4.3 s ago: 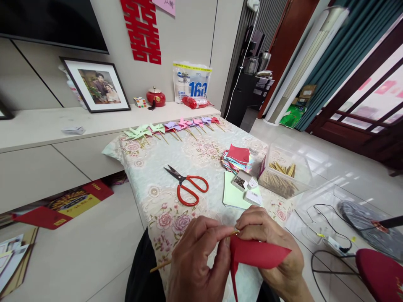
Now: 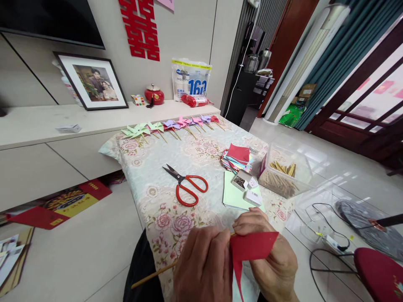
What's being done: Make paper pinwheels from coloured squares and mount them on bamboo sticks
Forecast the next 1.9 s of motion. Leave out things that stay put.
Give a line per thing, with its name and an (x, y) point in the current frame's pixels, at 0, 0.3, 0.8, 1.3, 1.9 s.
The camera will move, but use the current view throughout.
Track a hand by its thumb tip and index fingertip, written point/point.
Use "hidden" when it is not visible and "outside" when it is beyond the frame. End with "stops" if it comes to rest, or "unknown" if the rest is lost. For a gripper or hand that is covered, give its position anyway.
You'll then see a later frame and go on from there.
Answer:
red paper pinwheel: (248, 248) (250, 248) (232, 234) (215, 213) (218, 216)
bamboo stick: (173, 265) (174, 269) (173, 275) hidden hidden
left hand: (220, 241)/(230, 232) (221, 243)/(232, 235) (215, 251)/(233, 238) (217, 222)/(211, 233) (217, 234)/(211, 236)
right hand: (243, 235)/(237, 239) (245, 232)/(237, 240) (237, 226)/(235, 235) (234, 211)/(230, 196) (234, 208)/(221, 204)

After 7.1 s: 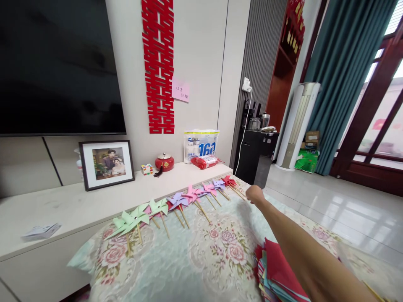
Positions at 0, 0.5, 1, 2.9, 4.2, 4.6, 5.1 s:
red paper square: (281, 267) (281, 267) (281, 267) (281, 260) (284, 251) (289, 242) (291, 234)

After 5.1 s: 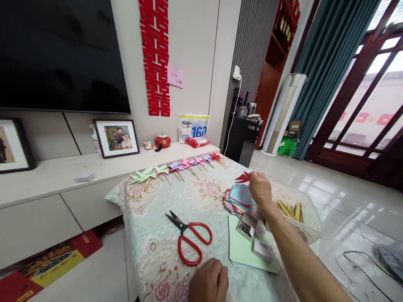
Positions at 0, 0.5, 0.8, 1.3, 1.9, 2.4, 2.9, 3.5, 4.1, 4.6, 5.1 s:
red paper square: (244, 177) (244, 175) (236, 190) (219, 285) outside outside outside (213, 299) outside stops
left hand: (220, 267)/(222, 282) (220, 267)/(222, 282) (222, 266)/(222, 286) (191, 276)/(208, 272) outside/(205, 301) outside/(199, 288) outside/(204, 292) outside outside outside outside
right hand: (254, 178)/(251, 179) (253, 175)/(249, 176) (247, 187)/(244, 194) (246, 299)/(231, 293) outside (231, 301)/(228, 273) (230, 301)/(226, 275) outside outside outside outside

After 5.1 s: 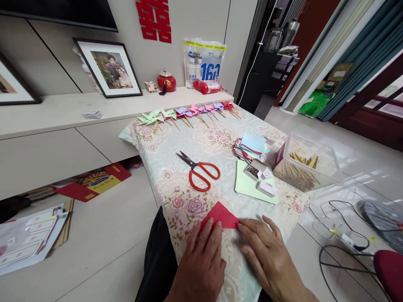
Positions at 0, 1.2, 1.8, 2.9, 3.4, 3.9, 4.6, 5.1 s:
red paper square: (220, 216) (223, 234) (222, 221) (220, 220) (220, 219) (220, 219) (222, 225) (223, 226)
left hand: (225, 254)/(225, 232) (213, 246)/(226, 237) (216, 231)/(221, 214) (217, 233)/(222, 225) (218, 235)/(223, 230) (218, 238)/(223, 231) (216, 225)/(222, 215) (216, 228)/(219, 227)
right hand: (247, 244)/(238, 227) (236, 237)/(226, 238) (235, 228)/(228, 215) (229, 217)/(222, 211) (229, 217)/(222, 212) (236, 235)/(225, 226) (232, 223)/(222, 208) (232, 230)/(224, 213)

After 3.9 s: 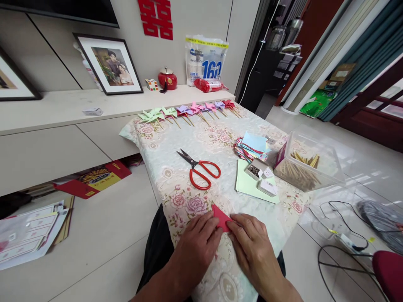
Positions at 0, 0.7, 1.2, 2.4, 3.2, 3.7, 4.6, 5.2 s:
red paper square: (220, 218) (222, 224) (223, 225) (223, 220) (221, 222) (220, 223) (218, 225) (219, 233)
left hand: (218, 236)/(224, 230) (216, 224)/(222, 214) (217, 227)/(219, 225) (219, 251)/(224, 230) (220, 252)/(223, 233) (212, 253)/(220, 236) (213, 224)/(211, 226) (214, 227)/(214, 234)
right hand: (236, 234)/(225, 224) (232, 222)/(223, 207) (232, 229)/(225, 212) (235, 252)/(225, 232) (232, 221)/(222, 212) (237, 225)/(232, 226) (235, 226)/(235, 216) (232, 227)/(234, 233)

